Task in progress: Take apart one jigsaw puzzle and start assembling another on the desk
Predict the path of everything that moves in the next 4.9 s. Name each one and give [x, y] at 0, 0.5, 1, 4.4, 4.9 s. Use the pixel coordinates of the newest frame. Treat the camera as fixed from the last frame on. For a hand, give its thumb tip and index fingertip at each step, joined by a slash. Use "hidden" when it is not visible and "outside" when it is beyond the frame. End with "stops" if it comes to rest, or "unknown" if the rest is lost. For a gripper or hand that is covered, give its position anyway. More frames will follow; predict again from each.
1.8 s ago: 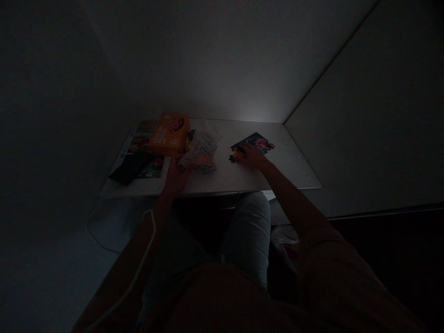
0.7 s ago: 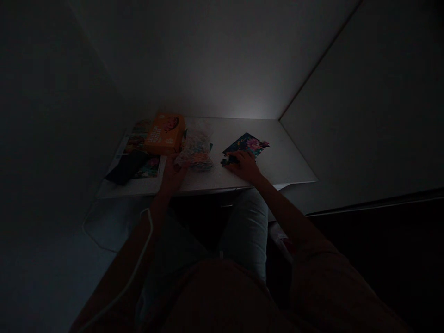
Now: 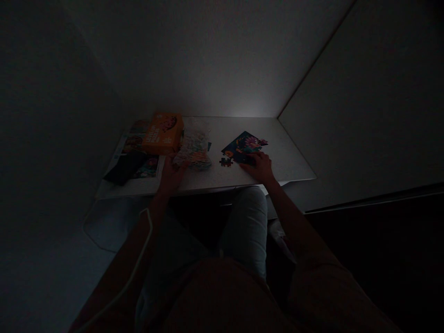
small dark blue jigsaw chunk: [242, 159] [249, 158] hidden [224, 161] [226, 121]

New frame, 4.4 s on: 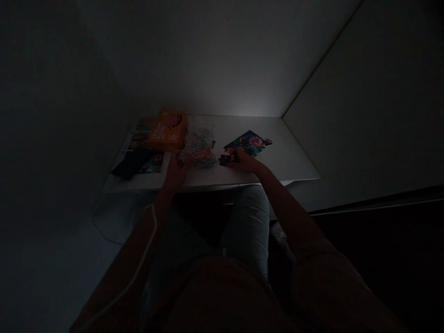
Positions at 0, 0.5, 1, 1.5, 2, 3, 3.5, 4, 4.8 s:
small dark blue jigsaw chunk: [228, 159] [231, 118] [199, 121] [197, 122] hidden hidden hidden hidden hidden
pink and purple jigsaw piece: [268, 142] [268, 142] [268, 142] [268, 142] [268, 142] [268, 142] [268, 142] [268, 143] [256, 118]
right hand: [227, 166]/[228, 157] [230, 126]/[229, 119] [197, 134]/[194, 129] [194, 132]/[194, 131] [202, 149]/[196, 141] [224, 132]/[229, 123] unknown

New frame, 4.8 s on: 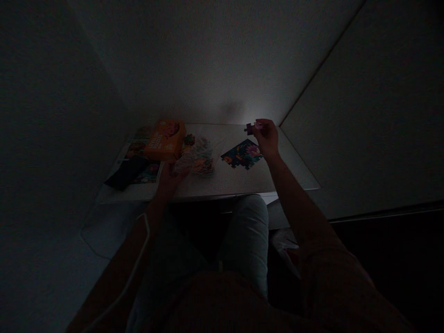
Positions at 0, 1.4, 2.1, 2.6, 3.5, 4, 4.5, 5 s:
large assembled jigsaw section: [242, 154] [244, 152] [253, 133] [239, 162] [239, 162] [239, 162] [239, 164] [240, 173]
right hand: [251, 127]/[252, 122] [238, 151]/[242, 155] [259, 119]/[261, 124] [272, 109]/[268, 117] [264, 193]/[259, 179] [253, 165]/[247, 157] [239, 188]/[239, 171] [248, 186]/[238, 181]

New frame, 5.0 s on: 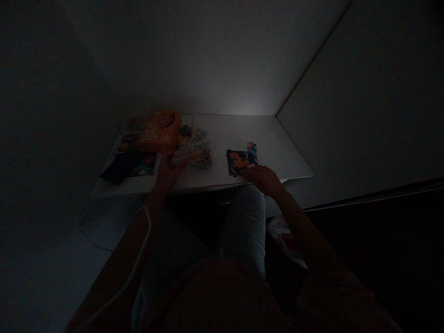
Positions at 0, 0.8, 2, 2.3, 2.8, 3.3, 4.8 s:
large assembled jigsaw section: [239, 163] [235, 168] [241, 156] [244, 146] [244, 111] [218, 121] [199, 127]
right hand: [246, 176]/[236, 171] [227, 188]/[225, 163] [238, 155]/[235, 151] [240, 141]/[240, 141] [245, 98]/[242, 105] [213, 111]/[216, 117] [198, 143]/[193, 118]

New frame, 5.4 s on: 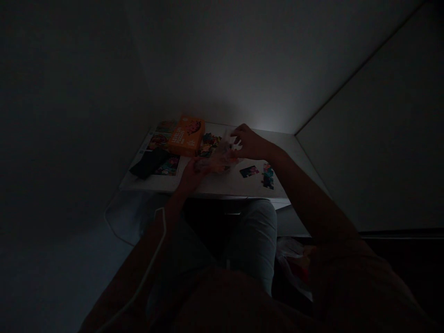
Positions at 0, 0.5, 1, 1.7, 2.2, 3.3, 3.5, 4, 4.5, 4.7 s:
teal and pink jigsaw chunk: [268, 177] [268, 177] [268, 177] [268, 177] [268, 177] [266, 181] [266, 180] [263, 184] [266, 182] [263, 184]
short dark jigsaw edge strip: [249, 171] [249, 171] [250, 172] [250, 124] hidden hidden hidden hidden hidden hidden
right hand: [223, 159]/[224, 140] [250, 125]/[246, 126] [249, 176]/[249, 170] [245, 126]/[248, 118] [225, 163]/[225, 146] [264, 197]/[256, 187] [267, 186]/[258, 180] [260, 199]/[254, 184] [265, 179]/[257, 172] [259, 187]/[252, 176]

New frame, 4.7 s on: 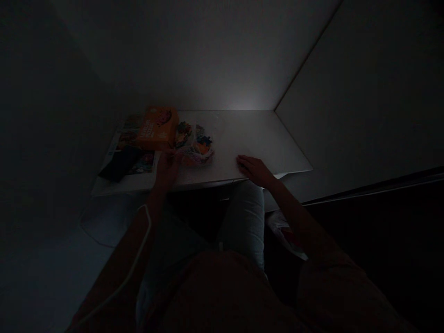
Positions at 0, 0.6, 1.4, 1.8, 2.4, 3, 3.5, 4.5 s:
clear plastic bag of puzzle pieces: [199, 148] [200, 149] [201, 153] [217, 134] [260, 138] [269, 133] [240, 119] [122, 122]
teal and pink jigsaw chunk: [242, 166] [250, 156] hidden hidden hidden hidden hidden hidden
left hand: [183, 150]/[175, 155] [183, 151]/[176, 156] [183, 156]/[177, 157] [179, 152]/[175, 156] [187, 157]/[182, 157] [192, 161]/[188, 159] [196, 166]/[193, 163] [184, 156]/[188, 147]
right hand: [240, 169]/[233, 160] [249, 158]/[241, 150] [203, 149]/[204, 155] [220, 121]/[212, 120] [266, 117]/[259, 113] [278, 104]/[276, 96] [238, 79]/[233, 80] [185, 131]/[182, 121]

